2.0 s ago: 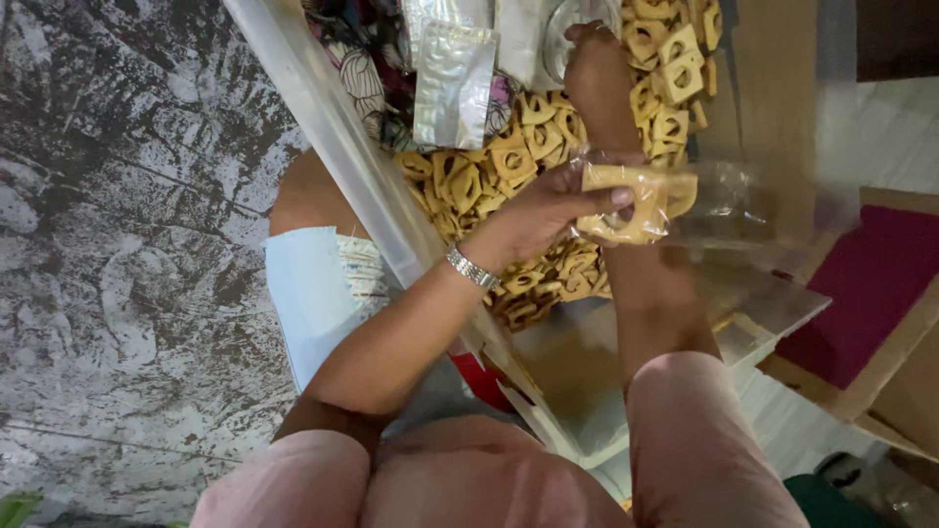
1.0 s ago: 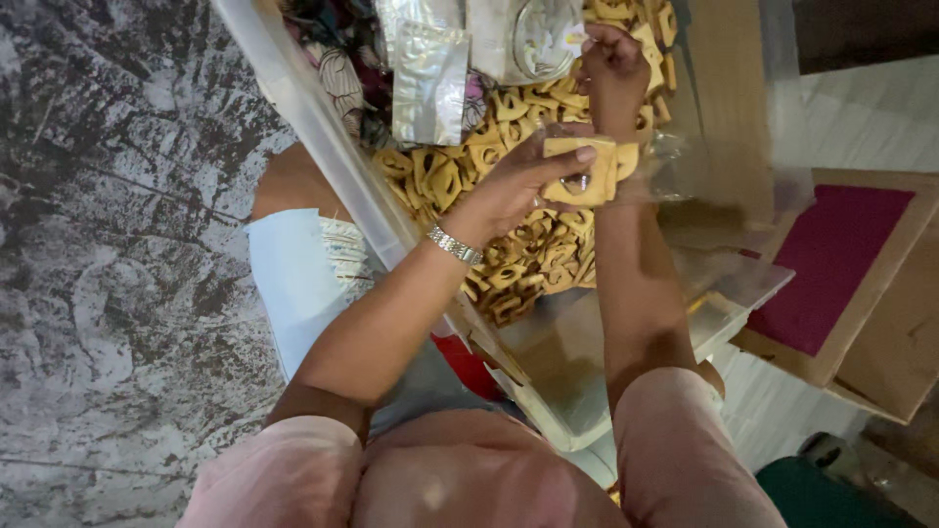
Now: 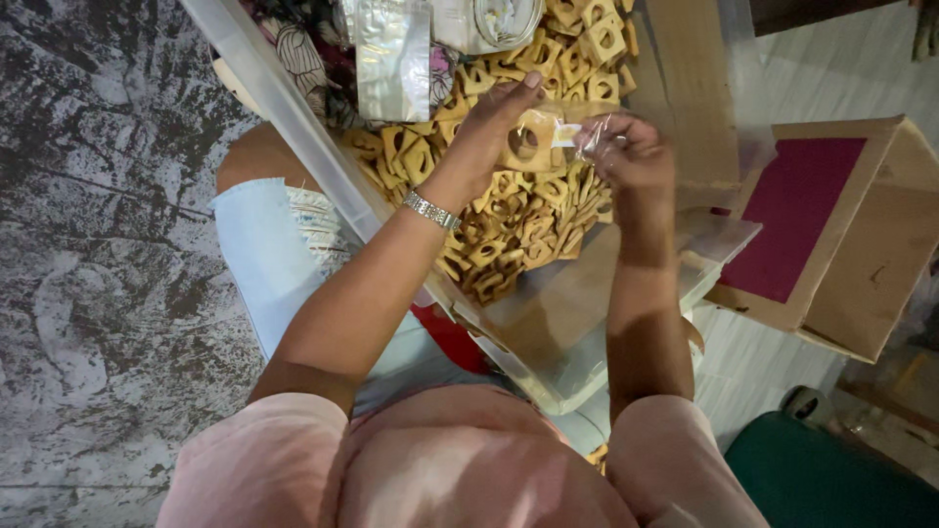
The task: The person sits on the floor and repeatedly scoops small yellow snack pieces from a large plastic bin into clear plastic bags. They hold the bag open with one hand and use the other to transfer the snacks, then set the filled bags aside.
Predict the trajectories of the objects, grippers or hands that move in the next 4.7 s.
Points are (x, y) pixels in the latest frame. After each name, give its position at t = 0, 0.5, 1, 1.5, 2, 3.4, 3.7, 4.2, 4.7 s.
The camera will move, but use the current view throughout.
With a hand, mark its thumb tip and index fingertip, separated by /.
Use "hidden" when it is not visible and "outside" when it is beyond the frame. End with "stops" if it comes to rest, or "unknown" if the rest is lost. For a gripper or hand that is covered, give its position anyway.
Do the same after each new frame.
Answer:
clear plastic bag of yellow snacks: (555, 136) (548, 138) (545, 149) (539, 154) (551, 150) (832, 279) hidden hidden hidden
small white and yellow label: (565, 135) (551, 147) (546, 163) (544, 159) (545, 162) hidden hidden hidden hidden
clear plastic bag: hidden hidden hidden hidden hidden hidden hidden (373, 60) (452, 50)
left hand: (536, 77)/(544, 102) (530, 77)/(534, 101) (534, 81)/(537, 110) (539, 97)/(534, 127) (522, 85)/(535, 117) (517, 109)/(513, 100) (527, 118)/(525, 118) (539, 106)/(538, 106) (482, 56)/(477, 28)
right hand: (590, 140)/(591, 126) (569, 150)/(574, 137) (562, 161)/(568, 152) (560, 157)/(566, 155) (573, 175)/(583, 167) (805, 276)/(804, 279) (649, 166)/(661, 157) (377, 95)/(369, 57) (482, 66)/(480, 78)

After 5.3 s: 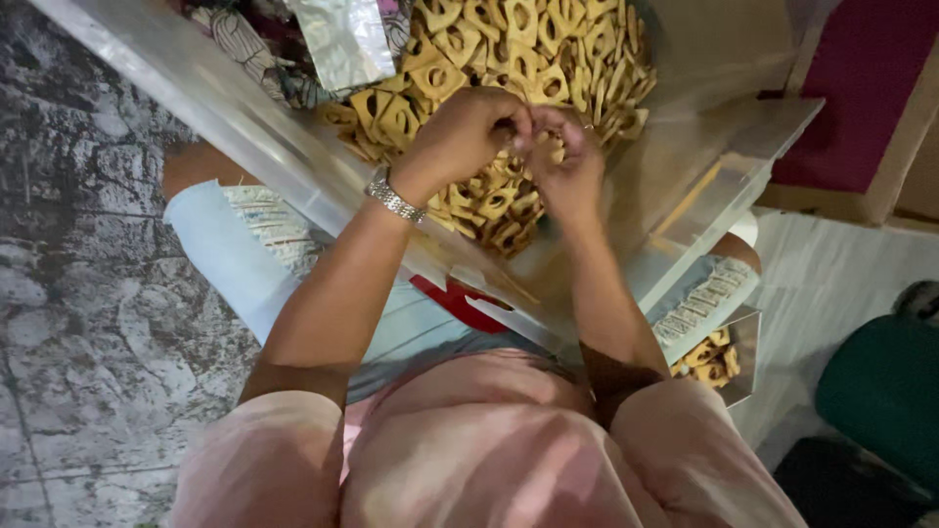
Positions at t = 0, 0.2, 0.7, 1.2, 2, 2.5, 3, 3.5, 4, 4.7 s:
clear plastic bag: (516, 154) (500, 167) (468, 201) (533, 119) (496, 89) (498, 72) stops
stack of square yellow snacks: hidden hidden hidden hidden hidden (553, 123) (547, 121) (592, 117) (558, 127) (552, 122)
left hand: (514, 138)/(520, 133) (521, 121)/(509, 120) (538, 130)/(521, 151) (494, 62)/(521, 83) (473, 55)/(477, 53) (470, 53)/(469, 42) (477, 43)/(478, 35) (479, 48)/(476, 38) stops
right hand: (527, 139)/(541, 113) (539, 134)/(529, 138) (507, 190)/(492, 182) (563, 146)/(525, 93) (576, 140)/(591, 128) (563, 120)/(573, 110) (557, 115)/(563, 111) (605, 115)/(610, 115) (572, 135)/(572, 135) (567, 134)/(573, 134)

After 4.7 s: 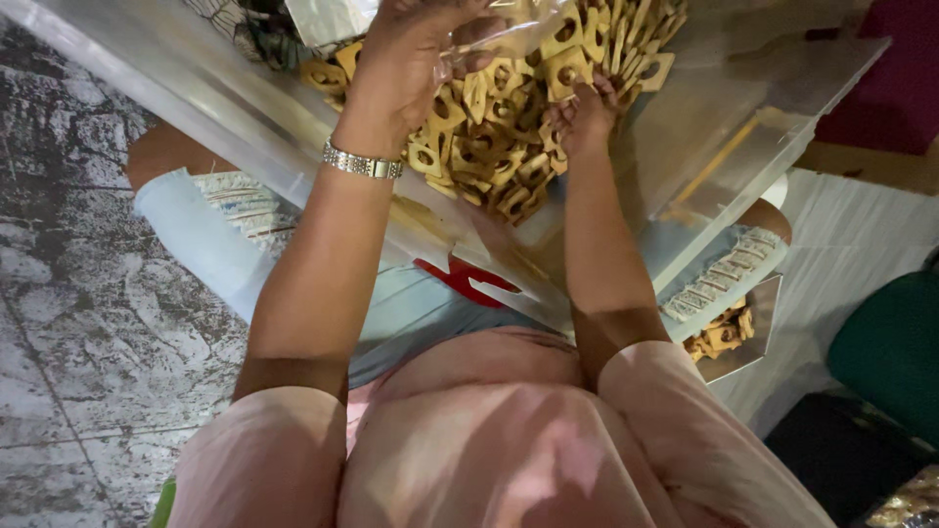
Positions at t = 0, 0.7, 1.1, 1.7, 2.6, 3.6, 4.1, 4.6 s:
clear plastic bag: (499, 32) outside (474, 15) outside (542, 1) (549, 47) (542, 38) hidden
stack of square yellow snacks: (568, 73) (577, 9) (526, 63) (495, 4) outside (531, 33) (521, 29) hidden
left hand: outside outside outside (516, 28)/outside (553, 87)/(528, 83) (495, 10)/outside (487, 37)/outside unknown
right hand: (584, 88)/(591, 88) (595, 36)/outside (564, 58)/(582, 18) (535, 58)/(540, 35) (572, 28)/outside (568, 43)/(597, 18) (568, 39)/outside (495, 66)/(526, 14)

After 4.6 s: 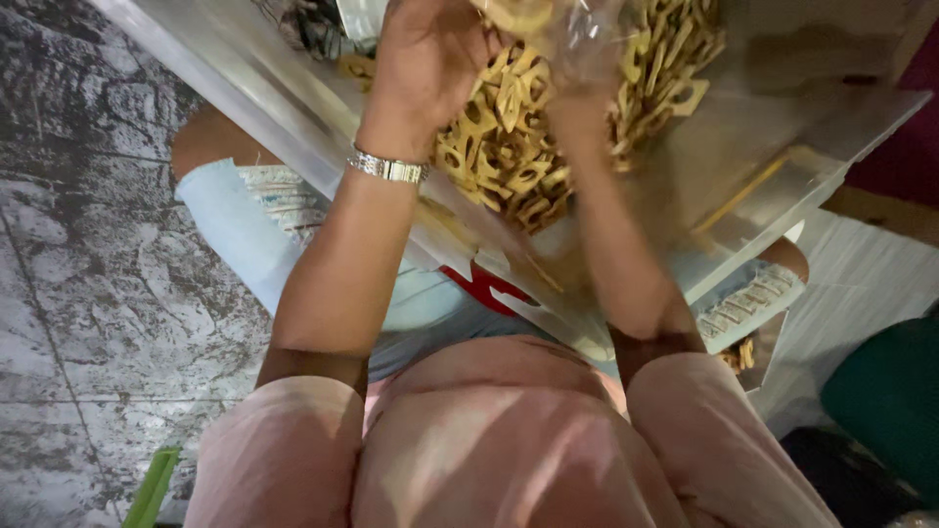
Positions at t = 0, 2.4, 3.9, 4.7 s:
clear plastic bag: hidden hidden (594, 10) outside
stack of square yellow snacks: hidden hidden (585, 2) outside
right hand: (541, 83)/(577, 36) (451, 112)/(445, 95) (625, 52)/outside (705, 5)/outside

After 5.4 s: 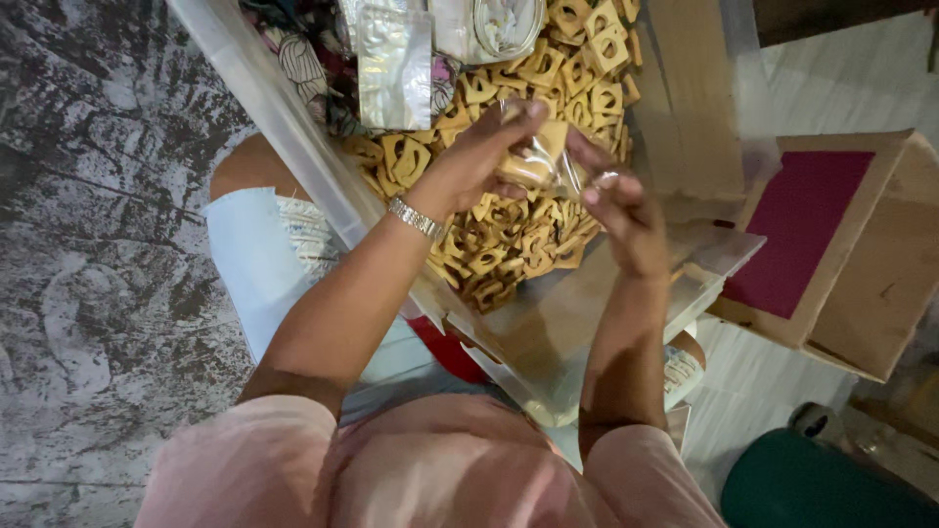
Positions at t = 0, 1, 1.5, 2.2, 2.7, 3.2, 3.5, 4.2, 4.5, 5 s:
clear plastic bag: (546, 158) (545, 131) (547, 124) (479, 40) (472, 29) (468, 25) (471, 26) stops
stack of square yellow snacks: (531, 153) (516, 127) (520, 124) (450, 57) (441, 48) (439, 44) (440, 44) stops
left hand: (544, 110)/(541, 125) (522, 116)/(518, 85) (521, 95)/(512, 85) (423, 33)/(415, 15) (417, 26)/(409, 14) (412, 20)/(405, 7) (413, 21)/(407, 6) (421, 23)/(412, 8) stops
right hand: (588, 198)/(590, 188) (499, 2)/outside (610, 61)/(615, 50) (572, 17)/(576, 9) (540, 7)/(539, 1) (541, 7)/(538, 1) (551, 3)/(542, 2) (523, 27)/(545, 6) (539, 7)/(543, 2) (580, 2)/outside

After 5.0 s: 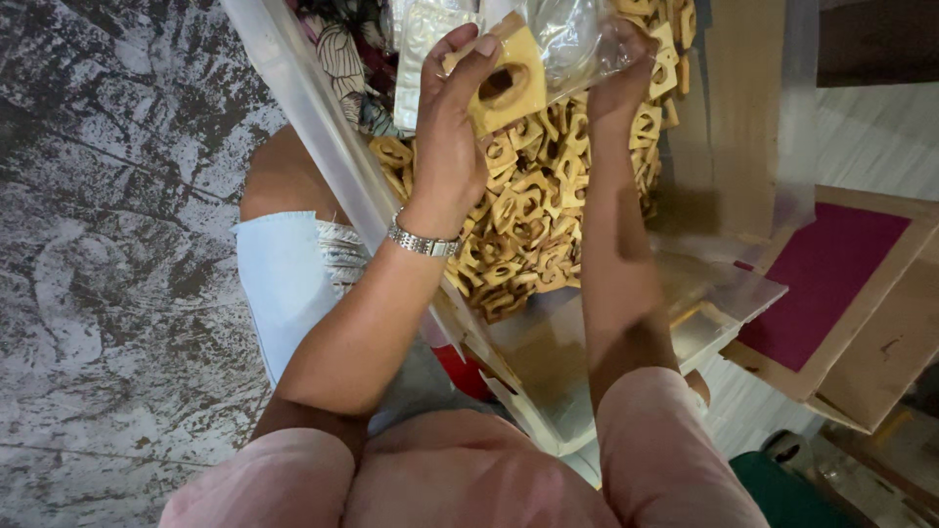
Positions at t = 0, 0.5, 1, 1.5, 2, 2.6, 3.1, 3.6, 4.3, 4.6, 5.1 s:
clear plastic bag: (537, 65) (529, 70) (529, 60) (525, 59) (522, 61) (528, 73) (581, 178) (587, 207) (589, 200) (587, 201) (587, 222)
stack of square yellow snacks: (500, 79) (496, 86) (495, 81) (486, 73) (490, 75) (494, 83) (547, 173) (558, 200) (555, 194) (555, 196) (558, 205)
small white and yellow label: hidden hidden hidden hidden hidden hidden (661, 178) (595, 212) (642, 212) (607, 228) (618, 232)
left hand: (479, 58)/(470, 34) (476, 60)/(468, 36) (477, 54)/(469, 32) (465, 47)/(456, 27) (466, 50)/(458, 27) (472, 55)/(467, 38) (538, 128)/(555, 114) (563, 164)/(570, 156) (557, 156)/(563, 149) (557, 157)/(564, 150) (563, 167)/(577, 164)
right hand: (634, 34)/(613, 28) (600, 85)/(593, 76) (563, 31)/(556, 18) (603, 56)/(603, 22) (594, 24)/(596, 26) (590, 129)/(592, 121) (675, 197)/(682, 195) (612, 223)/(627, 208) (644, 235)/(651, 230) (644, 249)/(631, 243) (667, 260)/(646, 245)

